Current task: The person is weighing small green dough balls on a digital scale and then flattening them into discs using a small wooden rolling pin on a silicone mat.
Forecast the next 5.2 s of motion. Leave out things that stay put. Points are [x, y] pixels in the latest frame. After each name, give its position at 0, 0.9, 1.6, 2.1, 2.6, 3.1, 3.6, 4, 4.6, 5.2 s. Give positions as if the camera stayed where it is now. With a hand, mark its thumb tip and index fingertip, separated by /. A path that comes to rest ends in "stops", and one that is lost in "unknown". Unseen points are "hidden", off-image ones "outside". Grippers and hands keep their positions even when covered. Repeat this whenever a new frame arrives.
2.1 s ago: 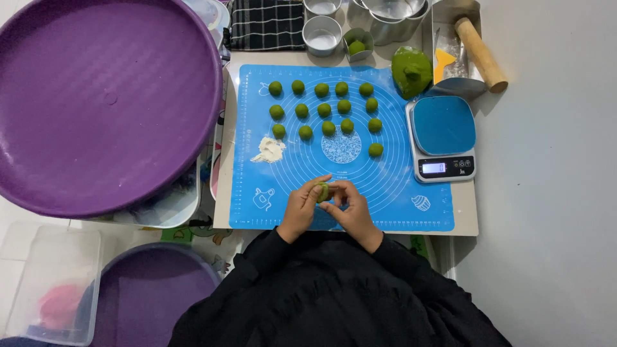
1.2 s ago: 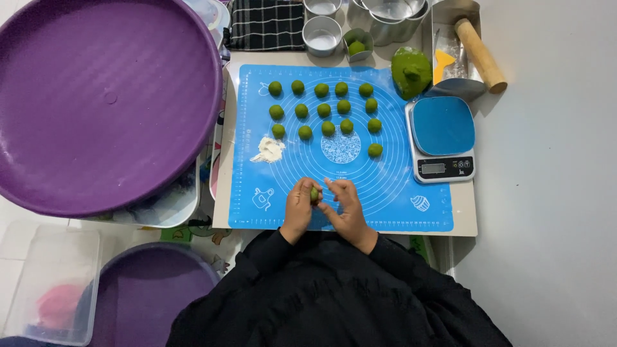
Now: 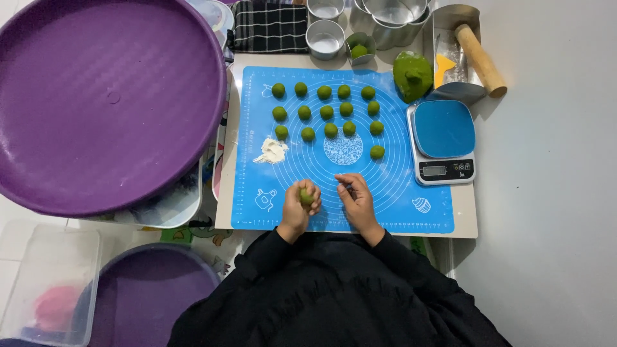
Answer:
green dough ball: [307, 197] [308, 197] [315, 200] [307, 198] [319, 196] [330, 194] [332, 195] [317, 152] hidden hidden
left hand: [297, 179]/[310, 195] [302, 179]/[316, 179] [313, 187]/[318, 173] [298, 179]/[311, 194] [318, 178]/[333, 188] [324, 185]/[338, 184] [327, 181]/[344, 184] [309, 140]/[319, 142] [347, 176]/[352, 151] [335, 197]/[334, 152]
right hand: [339, 185]/[335, 176] [338, 185]/[334, 176] [340, 184]/[336, 174] [337, 188]/[334, 177] [318, 210]/[324, 191] [327, 202]/[335, 190] [329, 202]/[334, 186] [352, 185]/[358, 168] [370, 198]/[371, 144] [368, 170]/[347, 122]

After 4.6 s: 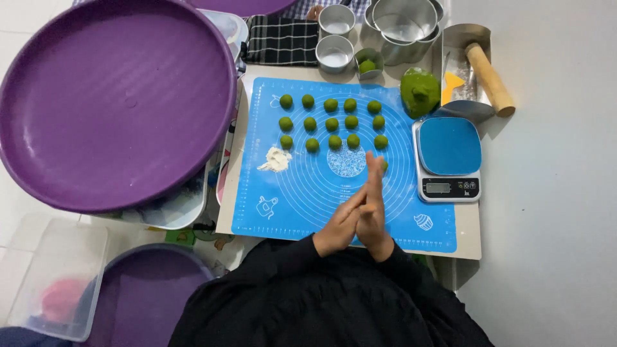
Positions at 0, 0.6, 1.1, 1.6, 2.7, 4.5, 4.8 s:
left hand: [348, 188]/[354, 163] [333, 208]/[335, 164] [312, 189]/[337, 160] [328, 207]/[342, 172] [309, 204]/[328, 180] [330, 195]/[353, 193] [291, 183]/[324, 157]
right hand: [367, 211]/[372, 158] [367, 183]/[349, 135] [342, 224]/[323, 176] [346, 210]/[322, 174] [354, 186]/[364, 167] [327, 211]/[307, 185] [305, 252]/[299, 226]

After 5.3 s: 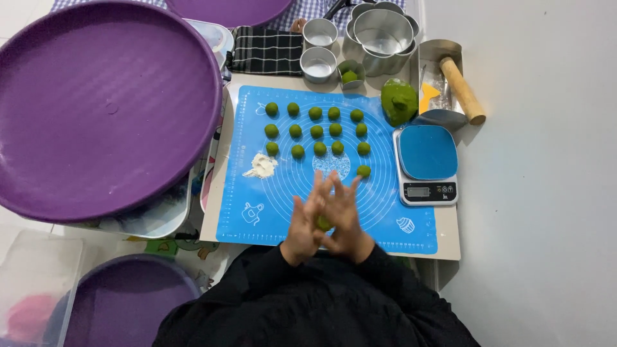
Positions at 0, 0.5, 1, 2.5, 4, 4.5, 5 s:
green dough ball: [325, 222] [320, 199] [316, 182] [341, 171] stops
left hand: [294, 197]/[326, 173] [293, 185]/[319, 184] [276, 184]/[281, 169] [280, 187]/[293, 193] [288, 190]/[297, 190] stops
right hand: [309, 242]/[309, 205] [301, 203]/[297, 180] [313, 190]/[315, 174] [342, 168]/[347, 153] [364, 105]/[364, 103] [374, 102]/[373, 96] [354, 93]/[354, 77]

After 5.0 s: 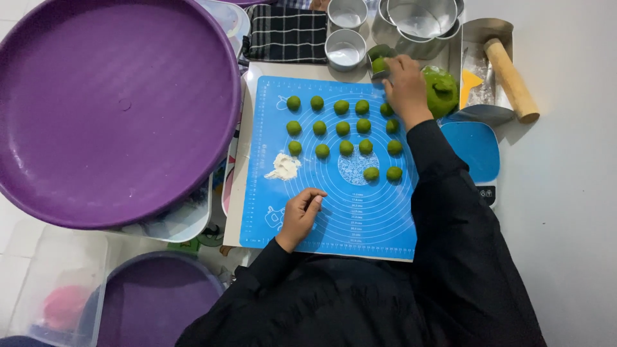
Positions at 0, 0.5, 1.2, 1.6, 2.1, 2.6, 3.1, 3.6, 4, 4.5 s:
small metal mold with green dough: [381, 62] [380, 61] [363, 72] [278, 189] [159, 166] [143, 154] [134, 161] stops
left hand: [319, 198]/[326, 196] [320, 198]/[327, 197] [312, 193]/[316, 187] [302, 216]/[266, 162] [175, 183]/[146, 154] [163, 159]/[103, 134] [325, 188]/[313, 158] [325, 194]/[324, 179] stops
right hand: [385, 81]/[387, 63] [379, 76]/[380, 68] [370, 86]/[374, 87] [293, 196]/[297, 201] [255, 217]/[245, 210] [343, 212]/[338, 203] [436, 124]/[437, 113] [434, 86]/[439, 83] [451, 77]/[449, 67] [438, 90]/[438, 69]

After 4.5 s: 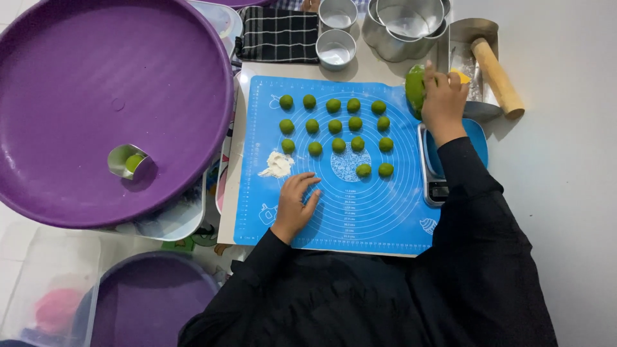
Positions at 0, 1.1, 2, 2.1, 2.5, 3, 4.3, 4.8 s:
yellow plastic scraper: [461, 78] [461, 78] [461, 78] [461, 78] [461, 78] [461, 78] hidden [475, 43]
left hand: [319, 190]/[321, 182] [319, 189]/[321, 180] [295, 183]/[303, 178] [296, 183]/[303, 178] [300, 183]/[305, 179] stops
right hand: [428, 89]/[428, 70] [358, 109]/[355, 94] [330, 92]/[324, 70] [330, 92]/[325, 70] [388, 97]/[388, 86] [462, 88]/[462, 87] [457, 88]/[466, 85] [482, 49]/[484, 38]

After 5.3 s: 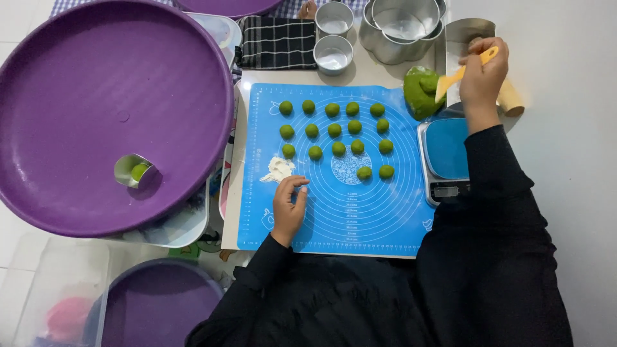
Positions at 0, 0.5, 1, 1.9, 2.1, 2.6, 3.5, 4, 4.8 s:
yellow plastic scraper: [461, 72] [466, 117] [408, 159] [363, 202] [352, 206] [377, 210] stops
small green dough piece: [428, 85] [420, 92] [356, 156] [332, 206] [328, 206] [325, 199] [335, 218] [336, 217] [349, 218]
left hand: [304, 187]/[309, 183] [303, 186]/[309, 183] [311, 190]/[314, 186] [329, 208]/[334, 202] [322, 204]/[329, 203] [322, 202]/[328, 194] [334, 222]/[334, 216] [337, 221]/[336, 212] [345, 230]/[344, 210]
right hand: [473, 58]/[471, 52] [423, 90]/[433, 83] [361, 157]/[355, 154] [362, 201]/[344, 207] [339, 208]/[339, 208] [339, 212]/[339, 191] [336, 220]/[327, 206] [342, 219]/[332, 204] [346, 213]/[338, 215]

